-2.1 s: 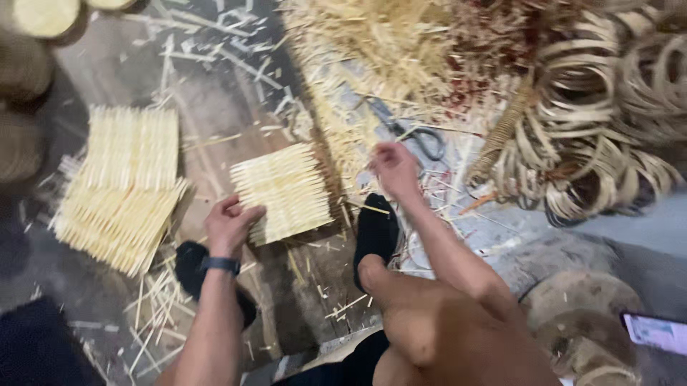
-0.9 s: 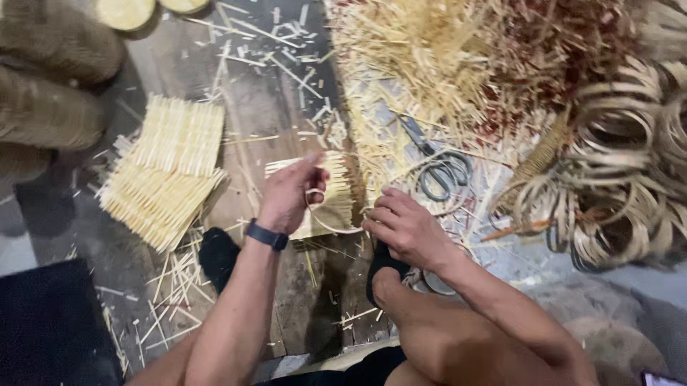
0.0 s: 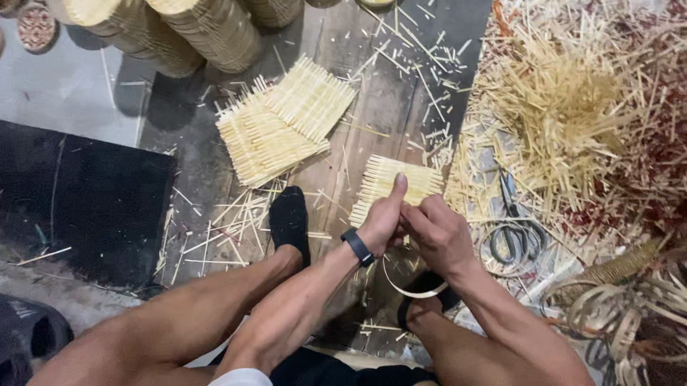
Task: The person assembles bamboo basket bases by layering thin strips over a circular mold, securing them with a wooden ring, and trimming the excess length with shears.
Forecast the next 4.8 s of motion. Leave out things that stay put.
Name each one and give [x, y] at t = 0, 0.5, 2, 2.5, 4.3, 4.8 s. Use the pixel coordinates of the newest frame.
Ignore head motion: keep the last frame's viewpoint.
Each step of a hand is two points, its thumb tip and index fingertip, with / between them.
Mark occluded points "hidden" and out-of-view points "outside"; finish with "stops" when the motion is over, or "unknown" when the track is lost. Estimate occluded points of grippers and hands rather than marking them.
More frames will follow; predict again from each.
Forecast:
bamboo rim ring: [416, 265] [438, 205] [412, 200] [404, 196] [434, 197] [433, 214]
left hand: [398, 174]/[399, 216] [399, 163]/[418, 174] [386, 182]/[381, 177] [379, 189]/[373, 182] [410, 192]/[395, 181] [436, 186]/[440, 183]
right hand: [407, 223]/[404, 207] [493, 197]/[469, 201] [444, 199]/[448, 196] [434, 199]/[439, 195] [429, 205]/[429, 214] [420, 233]/[414, 240]

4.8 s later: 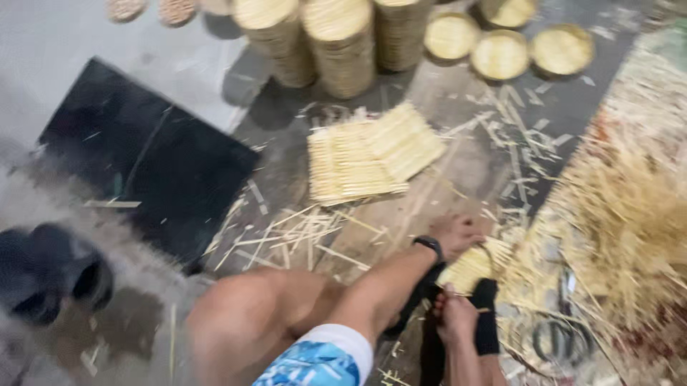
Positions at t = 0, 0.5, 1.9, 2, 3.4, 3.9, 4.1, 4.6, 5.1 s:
bamboo rim ring: [467, 270] [453, 264] [451, 248] [451, 248] [470, 255] [469, 263] [472, 262] [468, 259] [472, 256]
large metal shears: [565, 320] [565, 320] [565, 320] [565, 320] [515, 288] [516, 285] [511, 283] [510, 279] [513, 287]
small gray mold block: hidden hidden [449, 247] [448, 247] [471, 260] [474, 265] [478, 266] [472, 265] [473, 260]
thin bamboo hoop: [587, 326] [587, 326] [546, 338] [580, 347] [685, 348] stops
left hand: [476, 244]/[480, 242] [465, 236]/[457, 235] [461, 265]/[441, 224] [461, 259]/[442, 220] [477, 276]/[471, 241] [475, 278]/[476, 248] [469, 277]/[483, 252] [463, 278]/[485, 256] [485, 279]/[490, 254]
right hand: [449, 284]/[441, 290] [483, 255]/[483, 260] [550, 340]/[553, 345] [577, 346]/[572, 350] [516, 304]/[530, 306] [510, 302]/[533, 303] [510, 299]/[525, 299] [506, 296]/[524, 295] [504, 305]/[526, 304]

